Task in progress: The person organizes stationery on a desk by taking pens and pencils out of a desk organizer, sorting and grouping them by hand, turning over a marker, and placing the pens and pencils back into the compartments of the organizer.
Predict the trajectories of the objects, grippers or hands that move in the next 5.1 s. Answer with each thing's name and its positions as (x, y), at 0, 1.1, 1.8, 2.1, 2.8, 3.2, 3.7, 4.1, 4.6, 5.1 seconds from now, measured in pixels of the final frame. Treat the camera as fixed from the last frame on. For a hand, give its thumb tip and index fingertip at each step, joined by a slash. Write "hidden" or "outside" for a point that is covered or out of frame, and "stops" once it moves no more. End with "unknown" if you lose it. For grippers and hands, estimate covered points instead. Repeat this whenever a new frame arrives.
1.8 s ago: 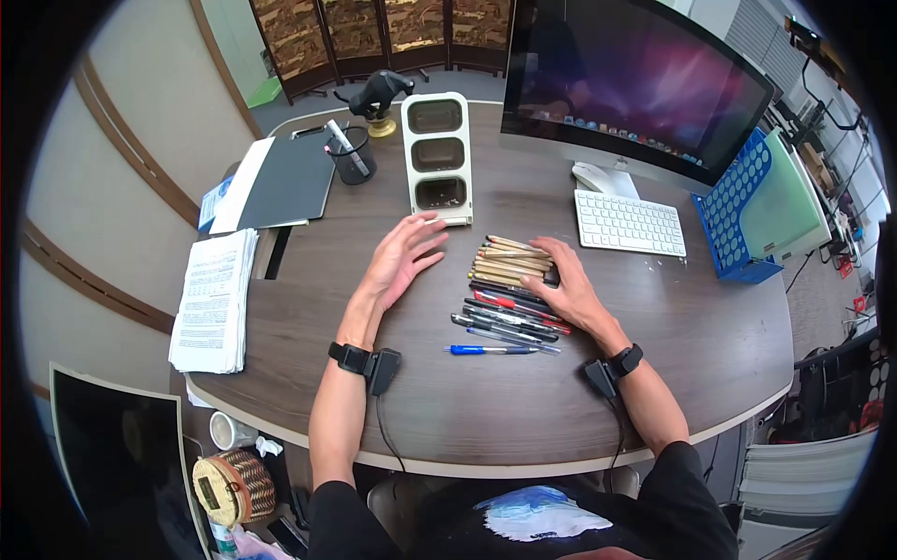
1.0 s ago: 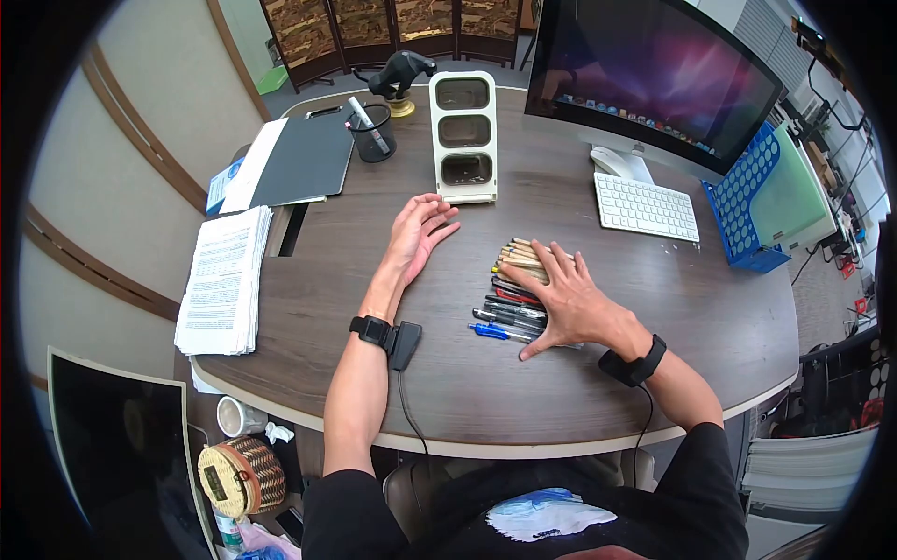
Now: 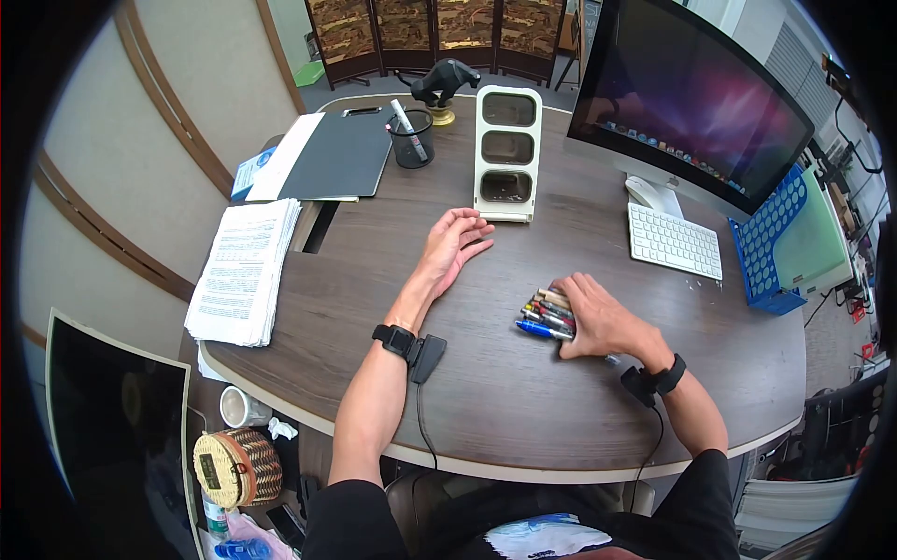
bunch of pens and pencils: (551, 315) (553, 332) (557, 324) (557, 299) (557, 298) (555, 301) (553, 315) (562, 336) (558, 327) (549, 318)
right hand: (564, 347)/(557, 290) (560, 368)/(567, 291) (576, 354)/(570, 290) (577, 329)/(576, 287) (581, 327)/(581, 291) (580, 326)/(577, 290) (558, 340)/(574, 299) (555, 370)/(571, 301) (556, 364)/(566, 296) (556, 351)/(571, 298)

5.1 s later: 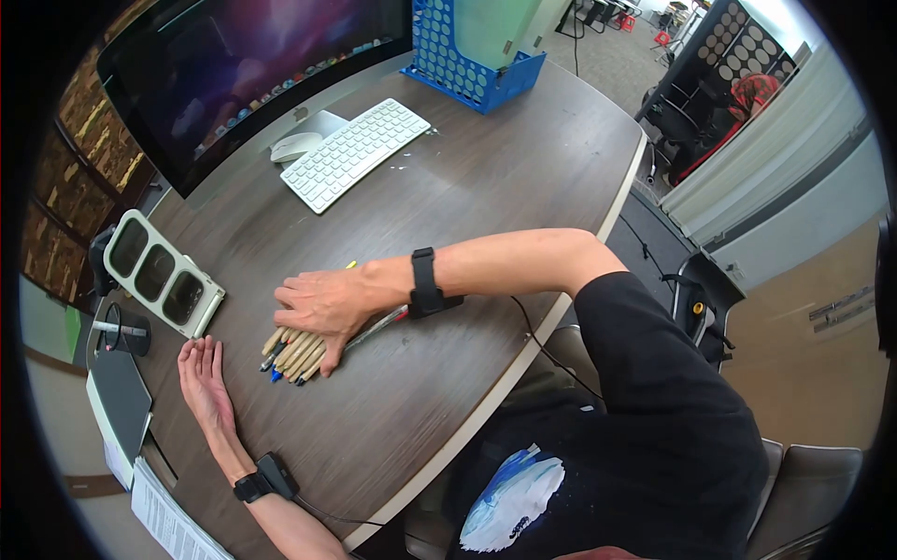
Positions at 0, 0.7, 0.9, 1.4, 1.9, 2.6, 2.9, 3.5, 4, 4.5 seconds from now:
bunch of pens and pencils: (300, 350) (301, 355) (303, 367) (318, 362) (319, 349) (310, 362) (305, 363) (278, 317) (283, 329) (289, 349)
purple pencil: hidden hidden hidden (272, 347) (241, 311) (241, 311) (241, 311) (222, 309) hidden hidden
yellow pencil: hidden hidden hidden (315, 337) (292, 320) (279, 331) (271, 331) (251, 298) (262, 308) (281, 304)
right hand: (331, 367)/(293, 319) (322, 362)/(295, 329) (312, 360)/(296, 348) (367, 382)/(301, 333) (381, 368)/(320, 317) (356, 388)/(287, 338) (372, 401)/(288, 351) (324, 335)/(248, 275) (320, 335)/(276, 294) (327, 347)/(292, 323)

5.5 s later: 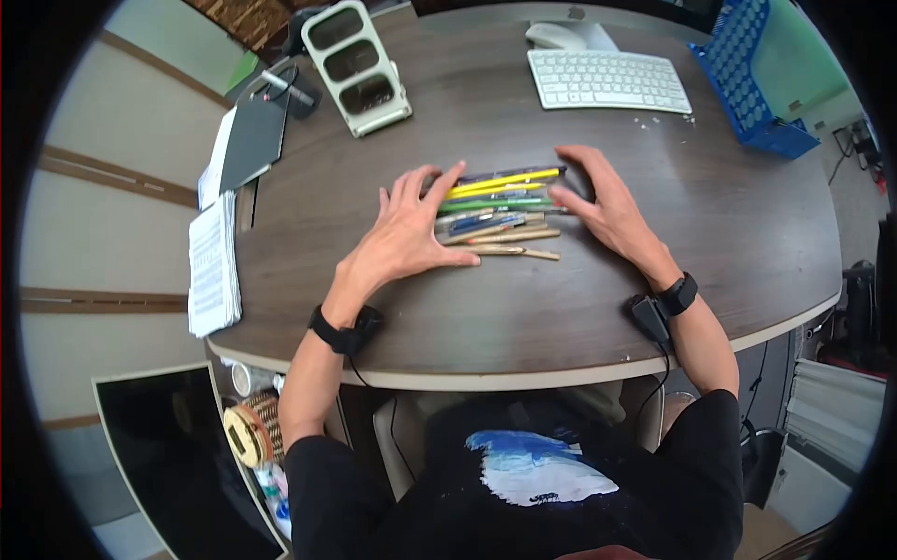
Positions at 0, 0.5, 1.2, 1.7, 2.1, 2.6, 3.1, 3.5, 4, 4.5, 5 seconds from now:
bunch of pens and pencils: (499, 211) (475, 217) (492, 215) (498, 216) (488, 218) (499, 227) (517, 220) (501, 216) stops
black pen: hidden hidden hidden hidden hidden hidden hidden (497, 188) (530, 116) stops
purple pencil: hidden hidden hidden hidden hidden hidden hidden hidden (470, 187) (466, 186) (507, 136)
yellow pencil: (505, 179) (467, 181) (484, 199) hidden hidden hidden hidden hidden hidden hidden hidden
green pencil: (495, 203) (474, 207) hidden hidden hidden hidden hidden hidden (510, 214) stops
left hand: (470, 263)/(459, 170) (470, 269)/(448, 174) (476, 259)/(463, 191) (482, 263)/(484, 211) (498, 275)/(458, 177) (510, 271)/(481, 183) (503, 266)/(491, 160) (433, 222)/(436, 159) (413, 205)/(421, 168) (415, 195)/(424, 175) (413, 193)/(423, 174)
right hand: (548, 204)/(555, 159) (501, 179)/(500, 157) (510, 198)/(508, 173) (519, 187)/(516, 179) (517, 200)/(511, 183) (528, 210)/(502, 174) (519, 203)/(517, 176) (521, 192)/(520, 183) (585, 142)/(586, 132) (547, 196)/(548, 190) (585, 157)/(589, 154)

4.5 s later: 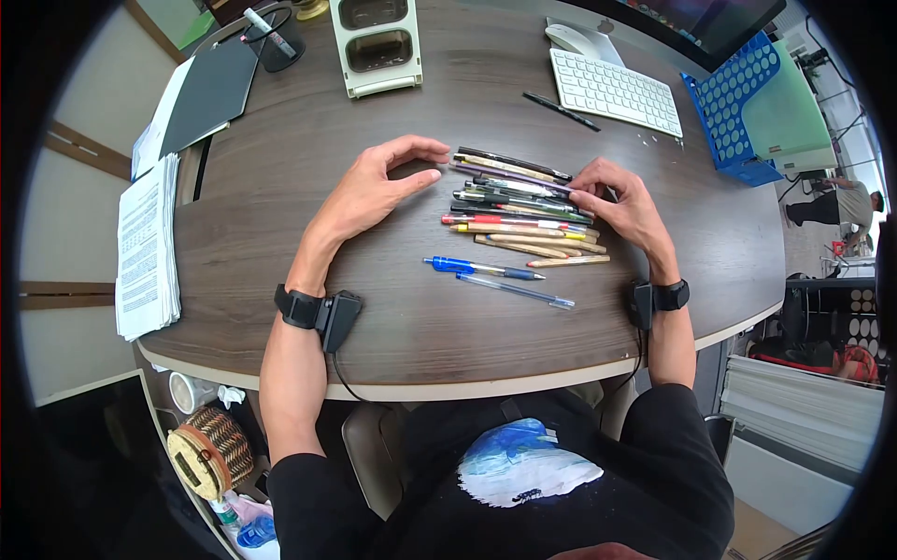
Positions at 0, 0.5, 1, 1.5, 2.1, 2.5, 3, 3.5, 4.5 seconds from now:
purple pencil: (513, 175) (555, 131) (561, 133) (481, 140) (441, 154) (398, 124) (398, 124) (424, 94) (362, 111)
black and silver pencil: hidden hidden hidden hidden hidden (487, 152) (487, 152) (432, 109) (373, 111)
black and silver pencil: hidden hidden hidden hidden hidden (516, 154) (509, 152) (456, 117) (379, 118)
left hand: (440, 176)/(447, 154) (436, 172)/(445, 152) (437, 172)/(444, 152) (426, 163)/(433, 153) stops
right hand: (574, 197)/(572, 191) (606, 165)/(606, 162) (605, 170)/(609, 172) (563, 152)/(564, 144) (586, 182)/(584, 174) (568, 169)/(568, 163) (567, 181)/(565, 171) (514, 126)/(517, 115) (527, 148)/(523, 141)

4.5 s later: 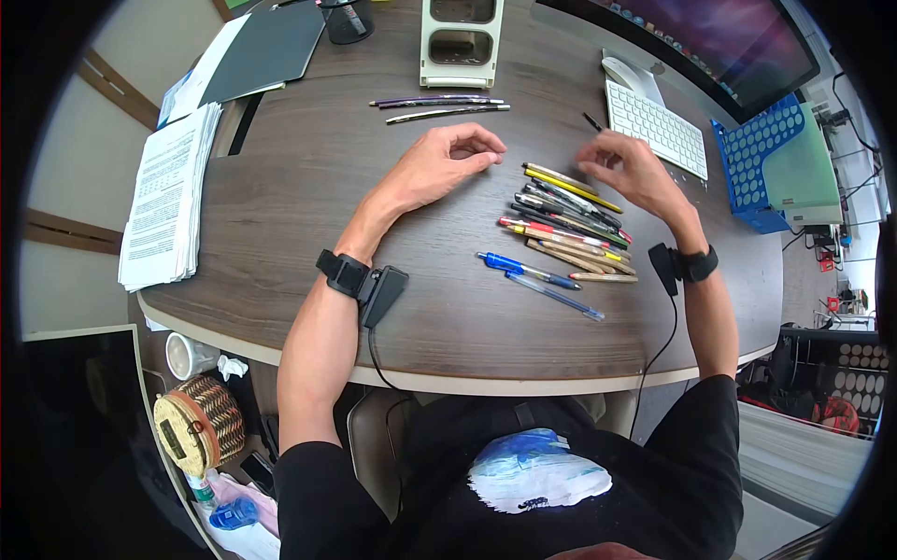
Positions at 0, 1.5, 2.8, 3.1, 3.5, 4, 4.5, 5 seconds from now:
white and black pen: (572, 200) (571, 197) (611, 146) stops
pair of black gel pens: (568, 211) (568, 211) (568, 211) (569, 213) (568, 209) (608, 159) stops
green pencil: (576, 227) (576, 227) (576, 227) (568, 204) (577, 218) stops
right hand: (587, 168)/(582, 160) (604, 206)/(609, 202) (624, 214)/(626, 207) (613, 238)/(615, 229) (614, 235)/(618, 224) (643, 190)/(647, 187) (637, 188)/(636, 179) (618, 232)/(618, 225)

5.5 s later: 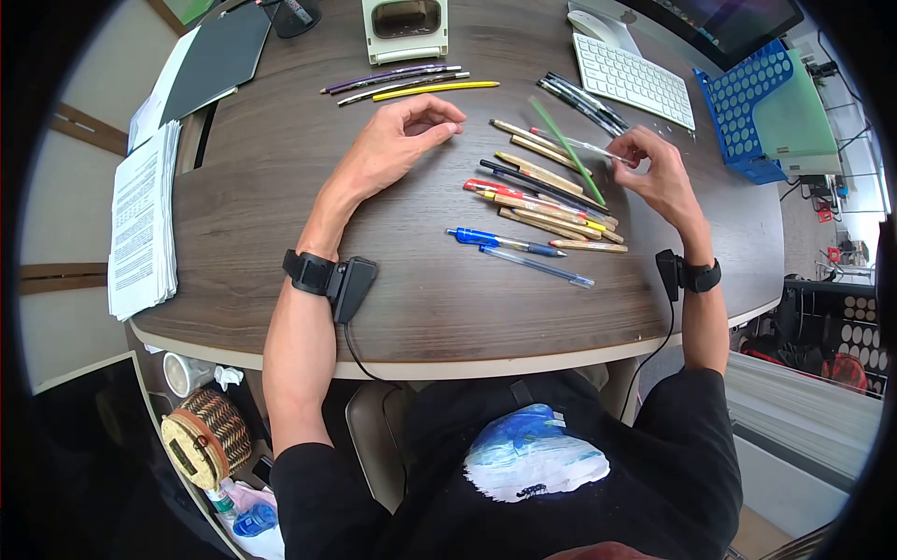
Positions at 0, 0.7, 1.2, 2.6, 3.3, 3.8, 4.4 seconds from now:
clear pen with red cap: (580, 146) (583, 122) stops
green pencil: (566, 150) (537, 165) (570, 161) (437, 100) stops
black pencil: (544, 183) (544, 183) (544, 183) (448, 118) (468, 120) stops
red pen and blue pen pair: (531, 196) (531, 196) (531, 196) (531, 196) (535, 193) (517, 185) (575, 116)
right hand: (620, 165)/(617, 153) (593, 189)/(594, 180) (620, 182)/(623, 178) (558, 142)/(553, 130) (594, 218)/(593, 201) (569, 213)/(571, 197) (596, 154)/(595, 140)

